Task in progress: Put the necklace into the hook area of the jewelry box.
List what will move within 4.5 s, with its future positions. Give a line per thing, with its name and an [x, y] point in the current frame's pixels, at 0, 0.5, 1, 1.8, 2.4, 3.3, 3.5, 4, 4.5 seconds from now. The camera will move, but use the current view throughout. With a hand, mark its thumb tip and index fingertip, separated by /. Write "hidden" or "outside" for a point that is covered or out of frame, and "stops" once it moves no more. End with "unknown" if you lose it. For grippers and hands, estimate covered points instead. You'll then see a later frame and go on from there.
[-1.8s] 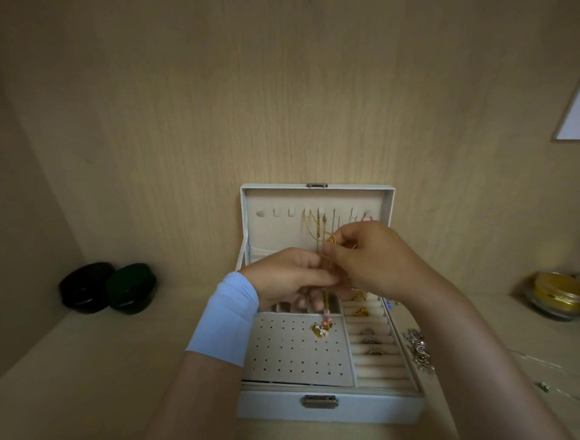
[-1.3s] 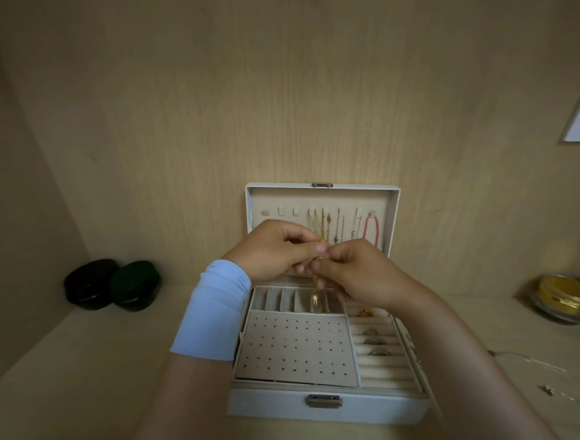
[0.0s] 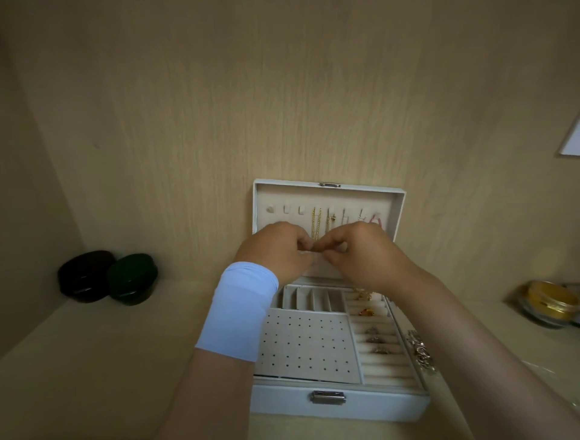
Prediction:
thin silver necklace with small charm: [540, 368] [540, 368] [519, 358] [561, 332] [340, 261] [297, 282] [294, 278] [291, 209] [288, 224]
left hand: [317, 254]/[315, 248] [459, 297]/[459, 294] [497, 349]/[491, 344] [473, 281]/[481, 289] [289, 233]/[292, 240] [294, 241]/[296, 248] [290, 245]/[291, 258] [279, 208]/[275, 223] [282, 228]/[279, 240]
right hand: [326, 251]/[313, 247] [467, 291]/[461, 286] [517, 362]/[510, 353] [515, 303]/[511, 315] [354, 254]/[351, 271] [316, 241]/[305, 249] [319, 242]/[312, 252] [314, 197]/[312, 201] [310, 223]/[308, 231]

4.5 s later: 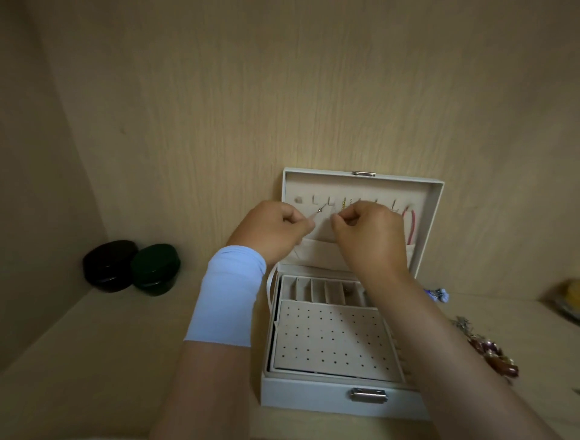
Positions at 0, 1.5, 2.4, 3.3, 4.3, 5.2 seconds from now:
thin silver necklace with small charm: [321, 213] [332, 220] [329, 223] [330, 216] stops
thin silver necklace with round pendant: outside outside outside outside outside [384, 281]
left hand: [312, 218]/[308, 231] [320, 231]/[326, 239] [315, 252]/[321, 247] [525, 318]/[520, 310] [577, 347]/outside [348, 266]/[375, 280]
right hand: [340, 214]/[337, 223] [351, 226]/[351, 245] [332, 241]/[323, 243] [521, 318]/[516, 315] outside [423, 266]/[422, 291]

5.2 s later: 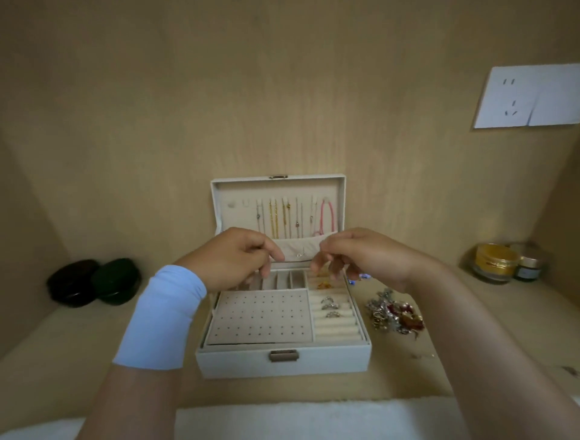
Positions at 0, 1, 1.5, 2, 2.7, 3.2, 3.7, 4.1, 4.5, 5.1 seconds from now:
thin silver necklace with round pendant: [299, 263] [260, 289] [258, 253] [243, 290] [245, 250] [247, 253] [246, 251] [247, 250] [246, 246] [247, 219]
left hand: [262, 254]/[283, 262] [259, 247]/[273, 234] [243, 221]/[246, 235] [248, 229]/[262, 221] [230, 198]/[233, 212] [236, 215]/[236, 232] [235, 246]/[240, 249] [250, 243]/[255, 247] [246, 233]/[250, 238] [232, 243]/[242, 235]
right hand: [320, 246]/[320, 266] [273, 246]/[268, 261] [294, 241]/[295, 256] [245, 229]/[242, 241] [253, 188]/[253, 195] [250, 209]/[252, 214] [236, 233]/[232, 241] [246, 224]/[240, 230] [240, 253]/[245, 268] [253, 199]/[249, 207]

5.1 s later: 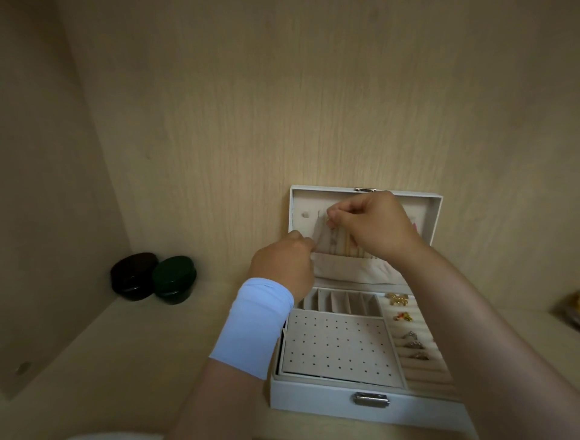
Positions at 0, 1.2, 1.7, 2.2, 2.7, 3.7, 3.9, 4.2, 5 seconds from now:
silver necklace with ornate pendant: hidden [523, 411] [523, 411] [487, 394] [490, 349] [339, 293] [326, 308] [324, 309] [302, 220]
left hand: [305, 256]/[312, 248] [429, 294]/[431, 284] [566, 412]/[573, 414] [532, 394]/[524, 405] [547, 336]/[563, 354] [314, 238]/[328, 245] [304, 246]/[317, 249] [325, 248]/[323, 270] [283, 218]/[278, 235]
right hand: [335, 211]/[330, 220] [436, 286]/[430, 281] [579, 427]/[577, 422] [563, 416]/[563, 417] [575, 354]/[560, 366] [339, 255]/[331, 266] [323, 249]/[317, 260] [328, 234]/[323, 252] [314, 202]/[316, 207]

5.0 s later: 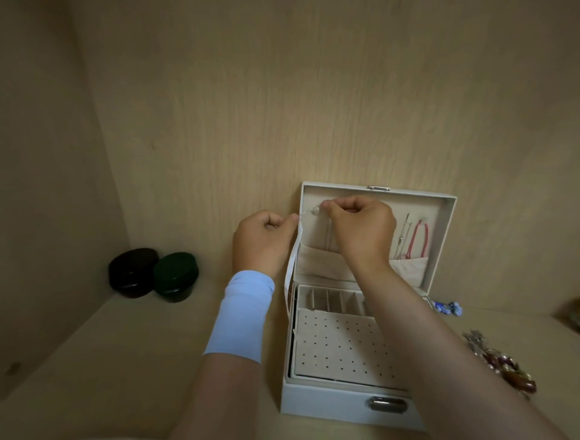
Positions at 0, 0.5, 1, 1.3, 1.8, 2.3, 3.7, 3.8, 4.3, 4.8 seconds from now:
silver necklace with ornate pendant: [310, 218] [310, 242] [323, 253] [327, 254] [319, 246] [319, 231] [315, 229] stops
left hand: [293, 214]/[288, 232] [300, 234]/[298, 250] [315, 256]/[320, 258] [332, 256]/[332, 260] [319, 232]/[323, 236] [318, 254]/[324, 243] [436, 329]/[431, 309] [449, 341]/[444, 314] [465, 297]/[468, 294] [459, 301]/[464, 297]
right hand: [326, 200]/[328, 204] [319, 232]/[320, 239] [324, 236]/[320, 245] [339, 227]/[335, 239] [325, 250]/[328, 265] [333, 209]/[331, 223] [441, 297]/[437, 297] [446, 321]/[440, 317] [461, 304]/[455, 305] [464, 317]/[461, 321]

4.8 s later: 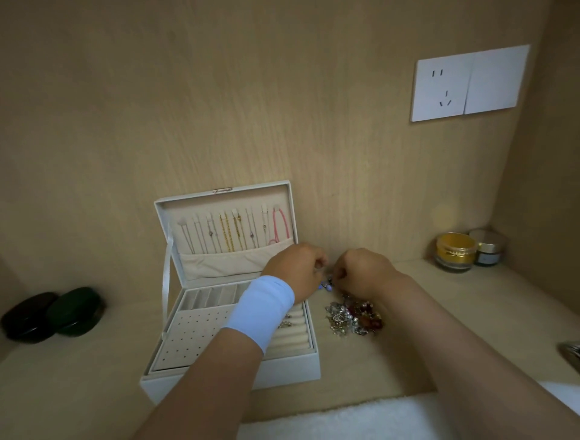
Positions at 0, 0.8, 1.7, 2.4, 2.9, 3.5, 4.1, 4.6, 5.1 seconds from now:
blue beaded earring: [330, 280] [328, 265] [246, 280] [252, 293] [252, 293] [255, 295] hidden hidden hidden
blue beaded earring: [324, 288] [324, 288] [324, 288] [324, 288] [324, 288] [324, 288] [324, 288] [332, 295] [300, 256]
left hand: [317, 269]/[326, 264] [334, 266]/[328, 258] [244, 278]/[246, 273] [243, 283]/[247, 282] [245, 285]/[249, 282] [249, 280]/[253, 283] [313, 269]/[318, 269] [316, 268]/[322, 265] [310, 262]/[310, 255]
right hand: [337, 280]/[336, 284] [333, 254]/[328, 245] [250, 273]/[248, 265] [249, 285]/[251, 279] [255, 281]/[252, 289] [267, 283]/[253, 290] [324, 282]/[321, 282] [336, 285]/[334, 289] [313, 247]/[299, 241]

